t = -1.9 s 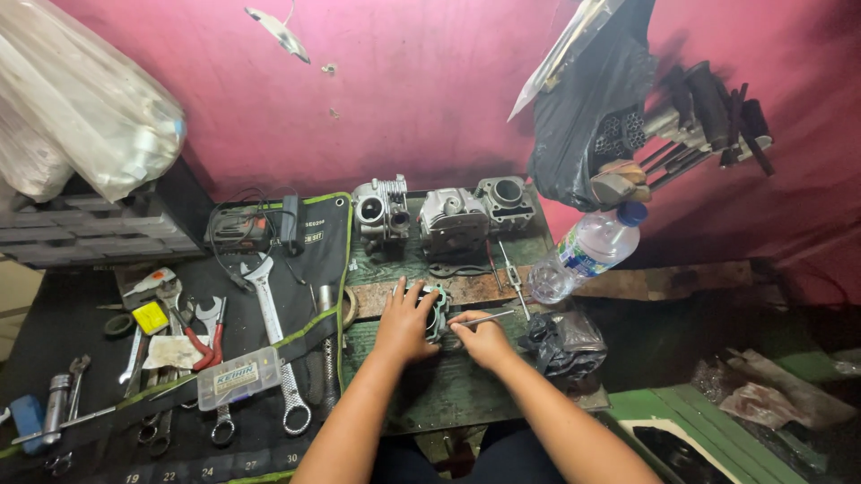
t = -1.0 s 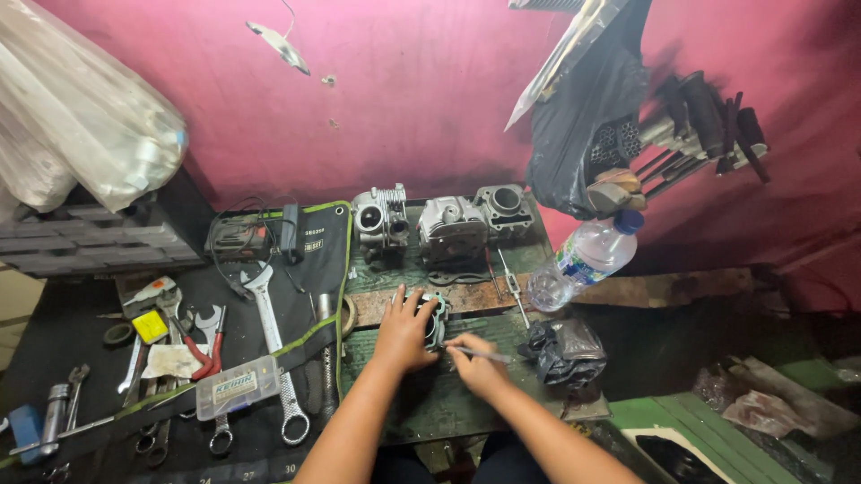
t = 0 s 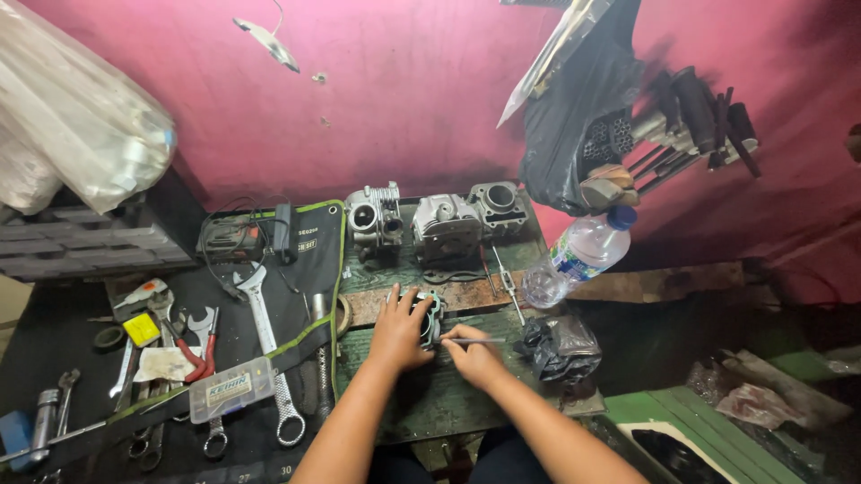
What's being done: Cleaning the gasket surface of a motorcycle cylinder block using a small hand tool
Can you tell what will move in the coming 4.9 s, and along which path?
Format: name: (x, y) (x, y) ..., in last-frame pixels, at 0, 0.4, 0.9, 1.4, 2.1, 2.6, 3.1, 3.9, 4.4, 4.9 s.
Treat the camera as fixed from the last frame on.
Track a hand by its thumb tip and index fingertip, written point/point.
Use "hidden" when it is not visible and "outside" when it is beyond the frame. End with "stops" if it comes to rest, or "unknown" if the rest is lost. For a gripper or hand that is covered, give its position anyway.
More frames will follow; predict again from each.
thin metal scraper tool: (472, 340) (470, 343) (470, 341) (471, 336) (470, 354) (475, 349) (474, 349) (473, 358) stops

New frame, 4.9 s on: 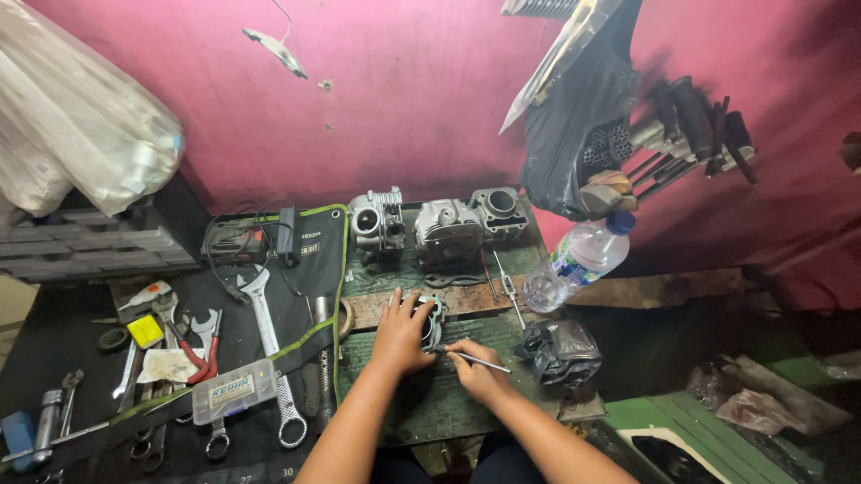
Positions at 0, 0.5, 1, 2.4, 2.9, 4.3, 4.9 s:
thin metal scraper tool: (478, 360) (485, 351) (474, 355) (477, 330) (475, 332) (477, 340) (478, 345)
right hand: (451, 353)/(445, 350) (458, 340)/(451, 336) (446, 353)/(440, 350) (448, 333)/(446, 331) (449, 333)/(446, 330) (449, 337)/(445, 335) (449, 342)/(444, 339)

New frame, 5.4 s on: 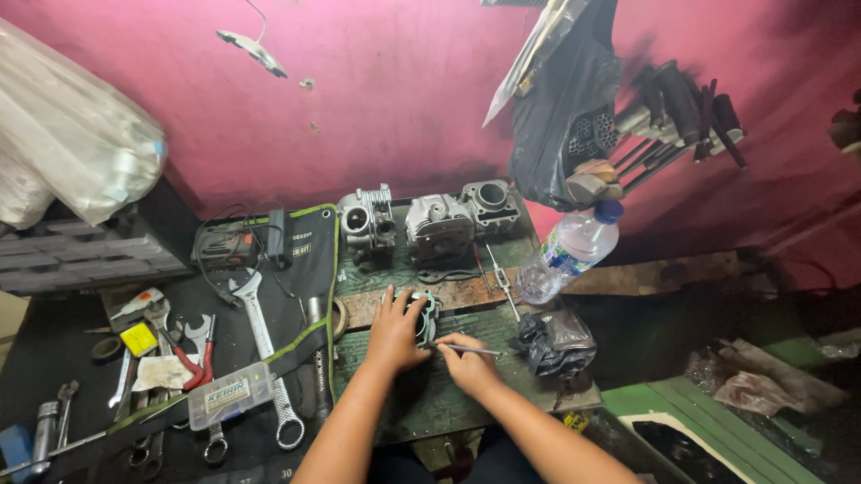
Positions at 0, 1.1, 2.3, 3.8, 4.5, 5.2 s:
thin metal scraper tool: (468, 348) (466, 347) (468, 351) (464, 354) (479, 327) (473, 347)
left hand: (427, 353)/(425, 297) (412, 367)/(429, 303) (427, 355)/(418, 295) (431, 351)/(420, 295) (438, 343)/(409, 299) (421, 357)/(411, 311)
right hand: (440, 345)/(436, 343) (441, 342)/(438, 339) (443, 345)/(437, 341) (440, 352)/(437, 350) (451, 324)/(445, 320) (447, 337)/(436, 341)

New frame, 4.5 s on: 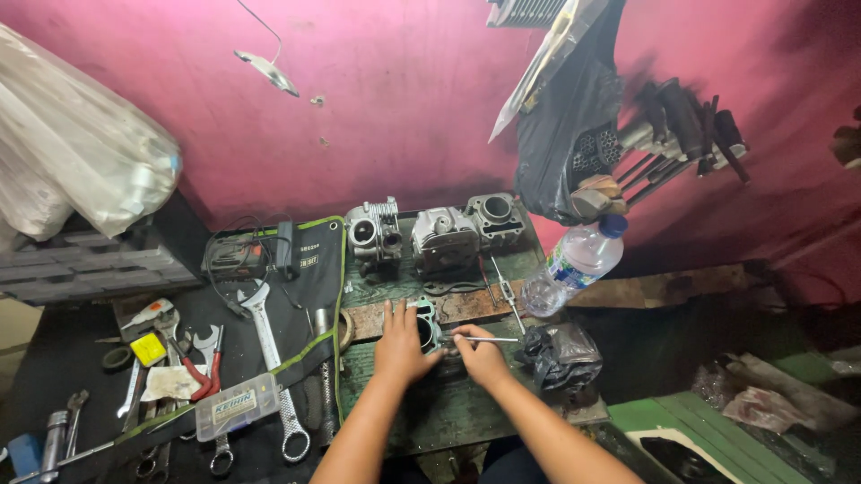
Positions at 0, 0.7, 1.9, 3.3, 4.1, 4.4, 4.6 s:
thin metal scraper tool: (484, 339) (478, 359) (469, 364) (459, 386) (462, 381) (463, 375) (464, 374)
left hand: (443, 355)/(415, 310) (427, 369)/(417, 322) (434, 346)/(416, 311) (418, 317)/(413, 309) (429, 326)/(414, 308) stops
right hand: (457, 336)/(450, 332) (453, 349)/(442, 353) (450, 356)/(441, 349) (438, 377)/(429, 371) (442, 372)/(432, 367) stops

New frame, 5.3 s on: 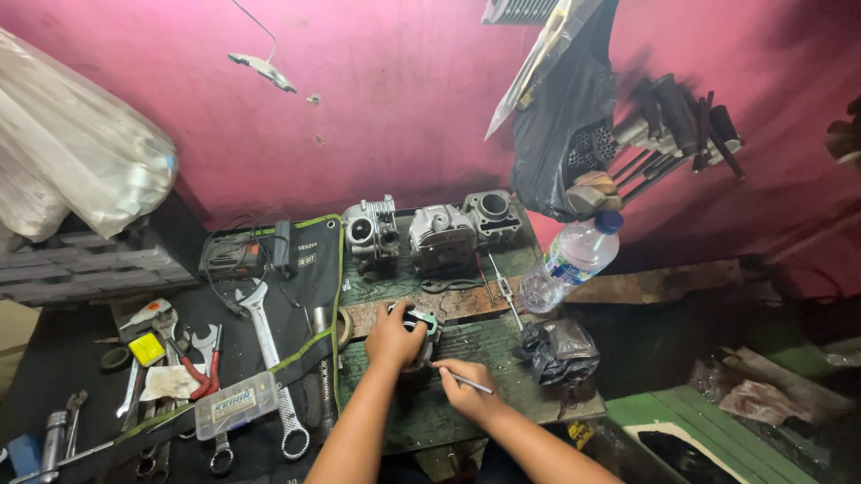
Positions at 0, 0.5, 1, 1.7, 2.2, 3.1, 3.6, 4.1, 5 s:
thin metal scraper tool: (463, 379) (466, 367) (475, 354) (475, 346) (471, 350) (478, 337) (474, 326) (479, 319) (470, 334)
left hand: (422, 323)/(412, 307) (422, 324)/(413, 307) (420, 315)/(411, 302) (431, 370)/(429, 310) (430, 368)/(428, 311) (432, 365)/(427, 310) (431, 363)/(425, 306) (442, 362)/(424, 301) (429, 365)/(426, 308)
right hand: (444, 370)/(433, 365) (449, 358)/(438, 352) (455, 346)/(446, 340) (456, 341)/(446, 339) (453, 345)/(444, 343) (457, 333)/(448, 331) (450, 327)/(443, 326) (452, 318)/(446, 319) (447, 339)/(439, 337)

